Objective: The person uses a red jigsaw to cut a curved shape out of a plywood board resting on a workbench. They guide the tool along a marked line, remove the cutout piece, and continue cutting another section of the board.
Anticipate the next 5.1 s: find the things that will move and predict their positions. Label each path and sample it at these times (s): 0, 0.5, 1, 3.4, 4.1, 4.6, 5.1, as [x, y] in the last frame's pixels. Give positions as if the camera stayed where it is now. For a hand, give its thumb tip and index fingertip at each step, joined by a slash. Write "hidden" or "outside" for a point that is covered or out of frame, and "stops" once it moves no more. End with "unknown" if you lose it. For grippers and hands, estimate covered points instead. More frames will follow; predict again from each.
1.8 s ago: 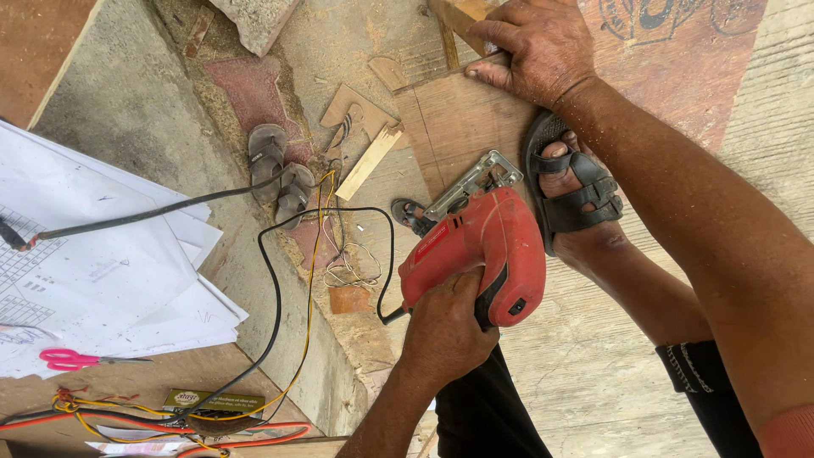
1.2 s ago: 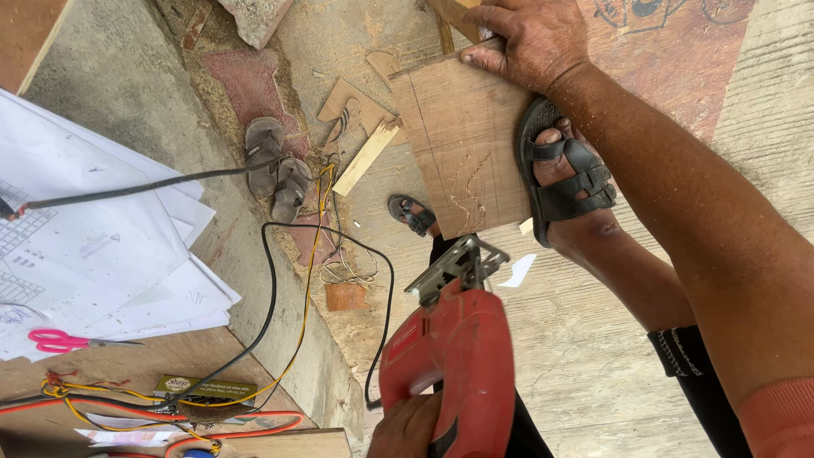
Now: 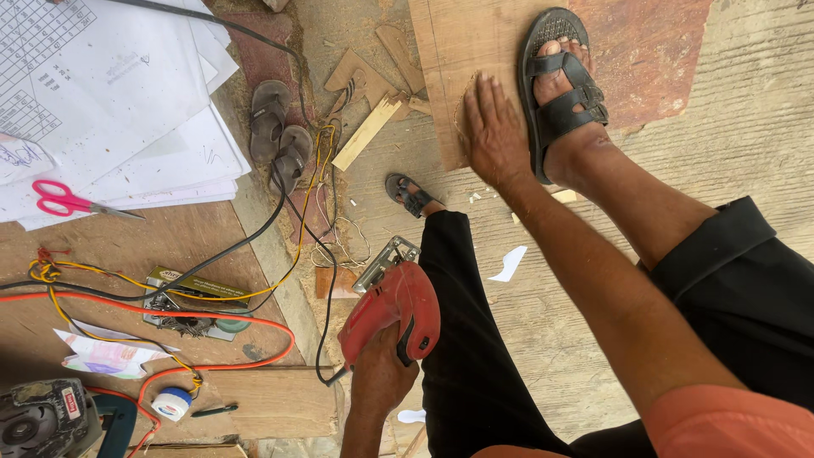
red jigsaw: [392, 309] [395, 311] [390, 317] [488, 242] [494, 221] [503, 222] [505, 226]
marked plywood board: [477, 64] [477, 64] [477, 64] hidden hidden [523, 102] [525, 102]
left hand: [410, 357]/[404, 320] [412, 361]/[404, 325] [402, 367]/[398, 332] [518, 295]/[490, 266] [534, 268]/[501, 243] [545, 265]/[512, 249] [549, 270]/[516, 256]
right hand: [454, 131]/[466, 76] [445, 192]/[438, 180] [503, 123]/[467, 79] unknown

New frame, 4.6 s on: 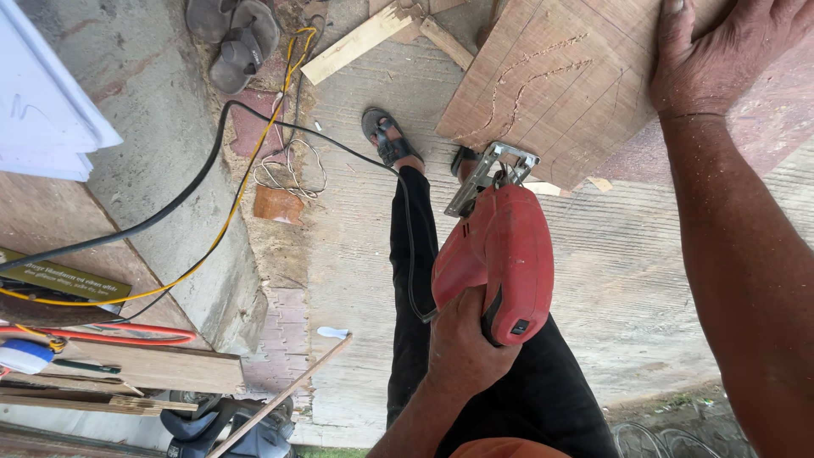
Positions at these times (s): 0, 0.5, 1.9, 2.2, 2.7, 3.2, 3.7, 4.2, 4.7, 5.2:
red jigsaw: [496, 252] [495, 253] [499, 247] [500, 244] [502, 242] [504, 239] [505, 237] [505, 235] stops
marked plywood board: [560, 79] [562, 79] [566, 67] [567, 66] [567, 67] [567, 65] [568, 64] [567, 64] [569, 61] [569, 55]
left hand: [527, 320]/[496, 290] [527, 323]/[496, 295] [532, 315]/[502, 286] [531, 315]/[501, 289] [533, 311]/[504, 289] [534, 310]/[506, 288] [535, 309]/[508, 283] [533, 306]/[507, 279] [531, 307]/[505, 277] [535, 306]/[510, 271]
right hand: [674, 19]/outside [672, 21]/outside [665, 16]/outside [665, 16]/outside [666, 17]/outside [661, 12]/outside [663, 20]/outside [659, 15]/outside [649, 13]/outside [646, 21]/outside

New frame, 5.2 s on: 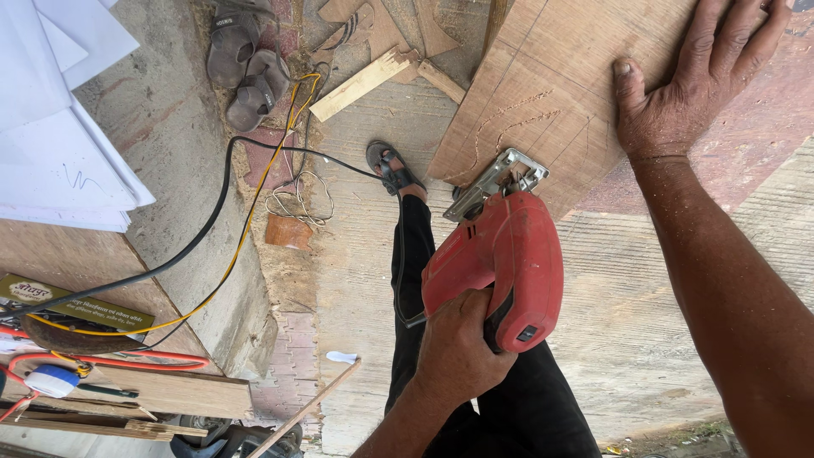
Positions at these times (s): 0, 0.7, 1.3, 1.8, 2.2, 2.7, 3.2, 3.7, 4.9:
red jigsaw: [499, 258] [501, 260] [503, 258] [505, 256] [506, 253] [511, 249] [518, 246] [525, 241] [534, 230]
marked plywood board: [551, 95] [560, 89] [564, 89] [565, 87] [566, 86] [570, 85] stops
left hand: [525, 330]/[501, 297] [527, 337]/[501, 308] [533, 337]/[505, 308] [535, 337]/[505, 306] [533, 335]/[505, 305] [542, 333]/[511, 301] [555, 331]/[520, 297] [562, 327]/[527, 293] [570, 319]/[536, 287]
right hand: [617, 65]/outside [622, 79]/[713, 1] [627, 79]/[710, 9] [628, 77]/[711, 10] [636, 76]/[706, 12] [639, 75]/[706, 13] [648, 76]/[709, 14] [659, 72]/[708, 15] [657, 76]/[706, 15]

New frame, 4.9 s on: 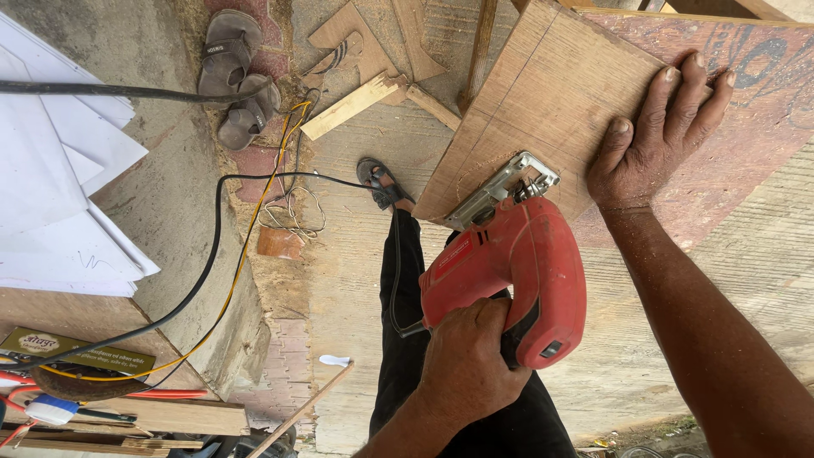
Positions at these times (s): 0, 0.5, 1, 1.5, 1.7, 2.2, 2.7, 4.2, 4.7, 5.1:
red jigsaw: [511, 265] [514, 264] [516, 263] [516, 260] [517, 259] [518, 258] [484, 277] [338, 343] [324, 340] [325, 352]
marked plywood board: [549, 120] [546, 120] [542, 122] [542, 121] [541, 120] [541, 120] [537, 134] [555, 152] stops
left hand: [543, 350]/[513, 320] [546, 349]/[518, 320] [549, 348]/[521, 323] [547, 346]/[521, 317] [546, 348]/[521, 318] [545, 349]/[522, 317] [500, 359]/[484, 307] [345, 390]/[339, 363] [333, 372]/[328, 347] [341, 376]/[329, 346]
right hand: [626, 120]/[668, 68] [621, 122]/[665, 69] [620, 121]/[661, 68] [619, 118]/[658, 66] [619, 117]/[658, 66] [617, 118]/[656, 66] [604, 102]/[640, 55] [457, 260]/[448, 224] [506, 347]/[518, 312] [585, 362]/[602, 324]

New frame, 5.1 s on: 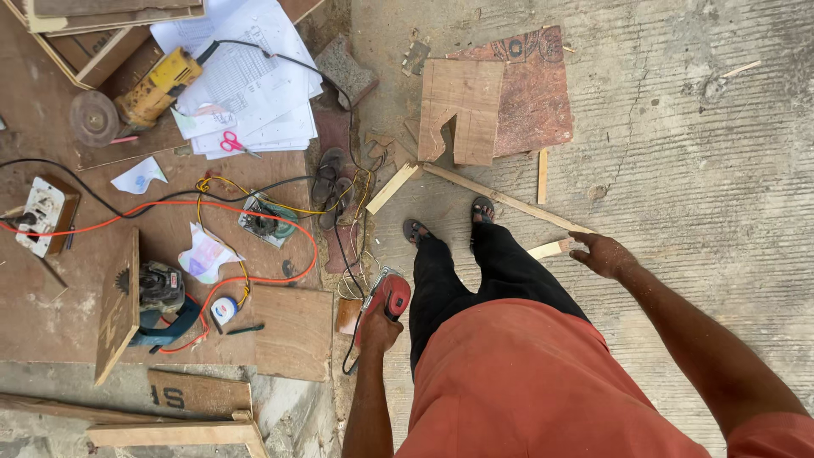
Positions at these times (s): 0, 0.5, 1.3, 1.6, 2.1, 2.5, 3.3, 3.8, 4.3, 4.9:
red jigsaw: [385, 300] [408, 316] [399, 287] [390, 283] [402, 286] [414, 283] [419, 292] [418, 282] [409, 264] [403, 250]
marked plywood board: [460, 109] [460, 109] [460, 109] [460, 109] [460, 109] [460, 109] [460, 109] [460, 109] [468, 110] [523, 109]
left hand: [398, 321]/[388, 299] [420, 329]/[406, 315] [409, 312]/[391, 278] [401, 306]/[388, 268] [416, 311]/[398, 282] [425, 298]/[406, 266] [431, 310]/[406, 280] [426, 307]/[408, 277] [414, 292]/[408, 280] [405, 279]/[400, 270]
right hand: [564, 251]/[567, 229] [600, 252]/[601, 230] [583, 251]/[589, 227] [561, 249]/[567, 223] [557, 228]/[560, 203] [572, 195]/[574, 168] [562, 202]/[560, 175] [494, 169]/[479, 150] [473, 153]/[459, 142] [536, 134]/[518, 124]

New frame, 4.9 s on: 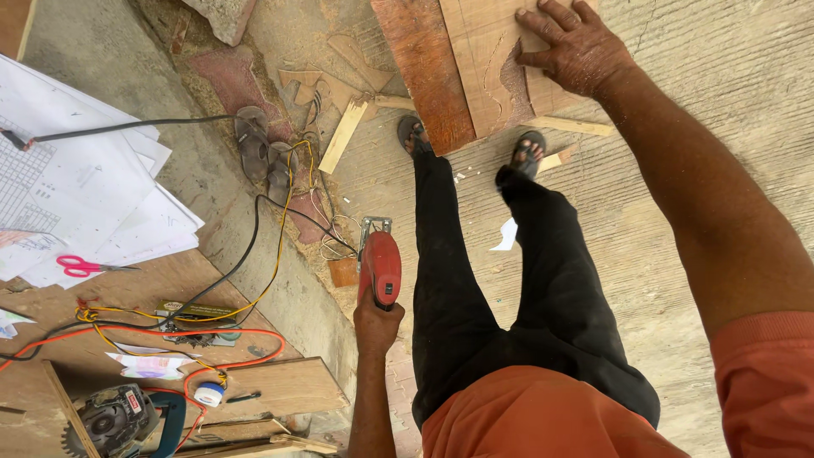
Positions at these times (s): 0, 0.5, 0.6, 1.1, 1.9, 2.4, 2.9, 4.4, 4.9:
red jigsaw: [380, 265] [433, 254] [447, 256] [506, 243] [570, 201] [644, 170] [671, 136] [691, 414] outside
marked plywood board: [515, 51] [524, 45] [519, 35] [524, 48] [528, 37] [572, 22] outside outside outside
left hand: [394, 303]/[384, 292] [451, 298]/[436, 285] [467, 300]/[455, 285] [534, 290]/[516, 272] [595, 255]/[575, 236] [675, 224]/[654, 207] [698, 180]/[680, 164] outside [762, 132]/[712, 67]
right hand: [535, 70]/[504, 53] [547, 51]/outside [545, 53]/outside [547, 45]/[568, 21] [551, 47]/[575, 22] [588, 27]/[599, 2] [606, 7]/outside [780, 345]/[766, 353] [687, 125]/[672, 131]

